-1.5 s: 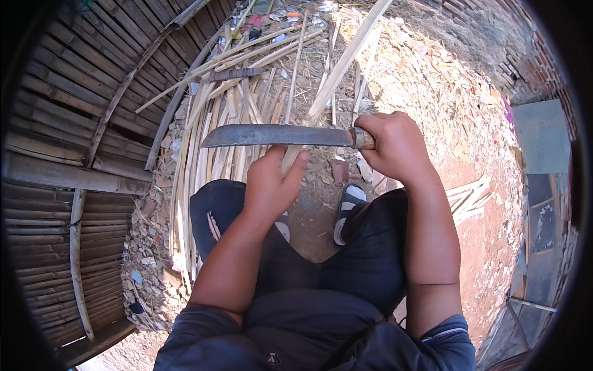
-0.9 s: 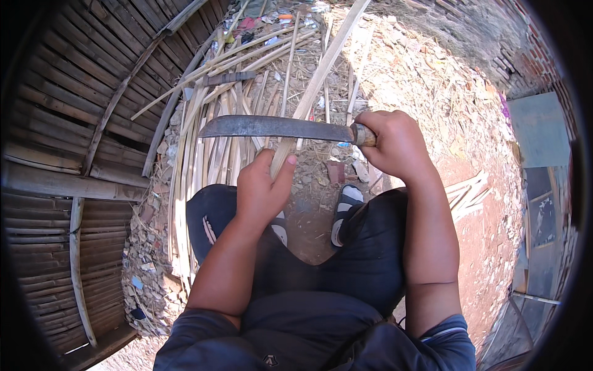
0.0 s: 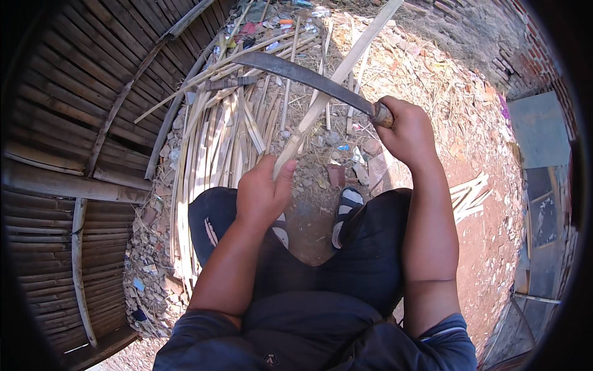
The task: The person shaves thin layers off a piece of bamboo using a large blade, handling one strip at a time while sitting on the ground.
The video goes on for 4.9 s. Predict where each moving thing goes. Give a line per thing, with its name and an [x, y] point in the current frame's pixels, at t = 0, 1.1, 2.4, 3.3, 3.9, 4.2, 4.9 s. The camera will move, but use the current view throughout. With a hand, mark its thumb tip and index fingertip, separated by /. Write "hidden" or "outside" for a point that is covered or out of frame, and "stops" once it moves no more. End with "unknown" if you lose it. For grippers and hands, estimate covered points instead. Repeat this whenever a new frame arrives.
machete with wooden handle: [317, 82] [283, 132] [323, 87] [337, 74] [332, 86] [319, 99] [294, 118]
long pale bamboo strip: [332, 85] [336, 80] [350, 73] [354, 72] [359, 77] [360, 76] [283, 138]
left hand: [294, 163]/[279, 165] [298, 160]/[282, 160] [300, 164]/[286, 164] [298, 164]/[286, 163] [297, 166]/[284, 166] [298, 166]/[282, 168] [228, 247]/[222, 247]
right hand: [375, 124]/[376, 109] [360, 141]/[357, 127] [372, 129]/[372, 116] [378, 120]/[381, 109] [381, 123]/[382, 113] [381, 122]/[383, 112] [354, 142]/[357, 128]

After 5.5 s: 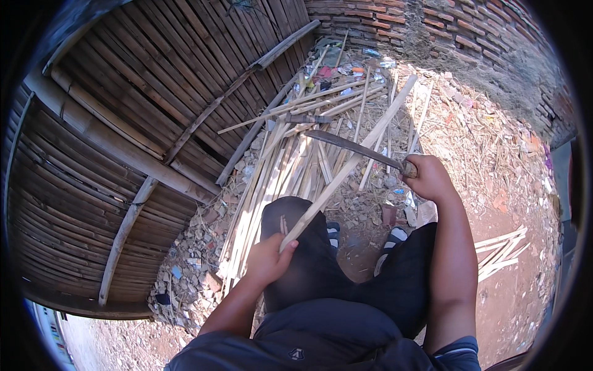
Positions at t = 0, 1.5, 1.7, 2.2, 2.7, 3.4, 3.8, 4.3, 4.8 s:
machete with wooden handle: [361, 150] [376, 136] [345, 183] [351, 182] [347, 184] [381, 148] [389, 138] [399, 129] [393, 129]
right hand: [402, 183]/[405, 171] [411, 173]/[418, 163] [398, 191]/[402, 179] [401, 191]/[405, 179] [399, 196]/[401, 180] [413, 182]/[418, 172] [416, 174]/[423, 165] [419, 169]/[426, 162] [416, 169]/[422, 160]

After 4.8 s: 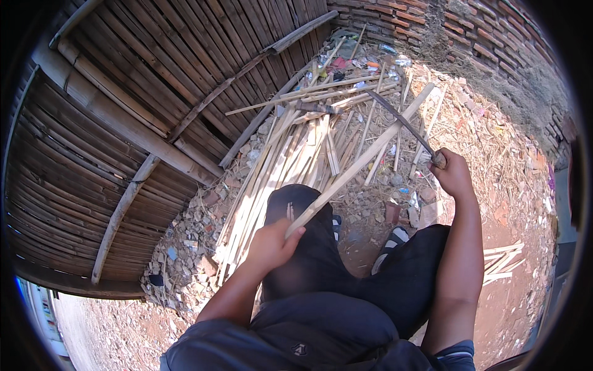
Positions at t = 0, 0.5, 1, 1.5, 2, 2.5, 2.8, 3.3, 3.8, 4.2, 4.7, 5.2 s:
machete with wooden handle: [408, 127] [406, 131] [411, 127] [398, 140] [414, 120] [401, 129] [381, 154] [368, 166] [363, 173] [371, 165] [373, 158] [385, 146]
right hand: [427, 170]/[433, 161] [428, 173]/[433, 163] [425, 173]/[431, 163] [423, 178]/[428, 169] [431, 169]/[437, 162] [423, 171]/[429, 161] [416, 186]/[420, 172] [411, 188]/[414, 175] [409, 190]/[414, 178] [415, 185]/[421, 174] [415, 186]/[420, 173] [420, 182]/[424, 169]

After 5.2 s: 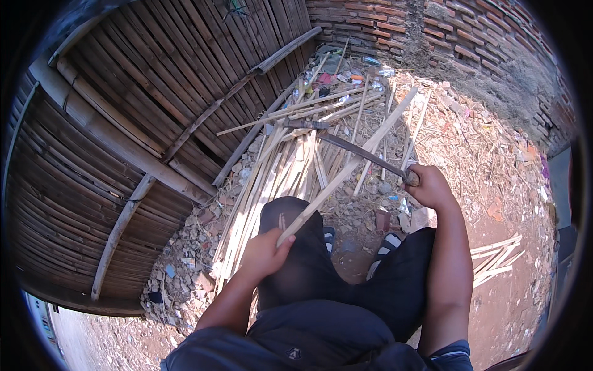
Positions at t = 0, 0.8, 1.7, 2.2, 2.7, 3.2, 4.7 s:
machete with wooden handle: [369, 156] [378, 141] [340, 192] [334, 194] [332, 195] [346, 178] [377, 146]
right hand: [405, 187]/[408, 174] [409, 180]/[411, 168] [390, 201]/[390, 187] [389, 203]/[387, 187] [386, 202]/[385, 188] [393, 198]/[394, 184] [411, 181]/[415, 172]

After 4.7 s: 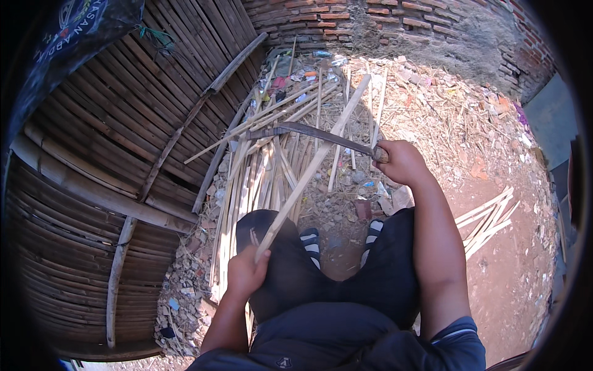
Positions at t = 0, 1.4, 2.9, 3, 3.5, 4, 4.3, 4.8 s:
machete with wooden handle: [334, 139] [370, 107] [331, 143] [366, 110] [319, 165] [305, 191] [363, 114] [340, 135]
right hand: [376, 165]/[379, 155] [389, 148]/[393, 139] [376, 169]/[378, 156] [387, 151]/[392, 142] [369, 177]/[368, 162] [359, 191]/[358, 176] [385, 153]/[390, 144] [376, 170]/[378, 155]

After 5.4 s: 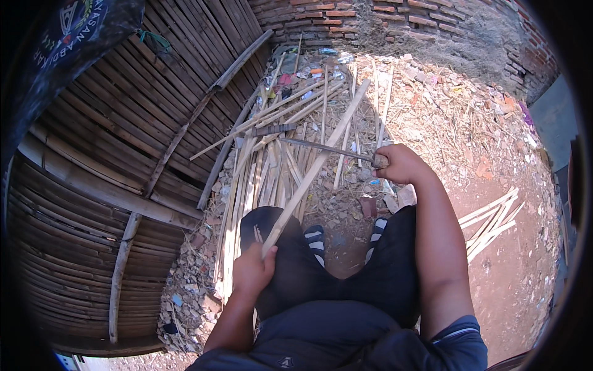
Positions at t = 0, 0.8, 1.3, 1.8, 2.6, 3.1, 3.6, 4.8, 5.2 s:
machete with wooden handle: [334, 149] [368, 115] [345, 134] [310, 189] [342, 134] [303, 197] [319, 166] [346, 125] [331, 138]
right hand: [376, 178]/[376, 160] [393, 156]/[396, 146] [382, 166]/[384, 154] [364, 191]/[360, 175] [378, 168]/[381, 157] [356, 196]/[353, 180] [366, 181]/[367, 168] [380, 163]/[383, 151] [370, 169]/[372, 157]

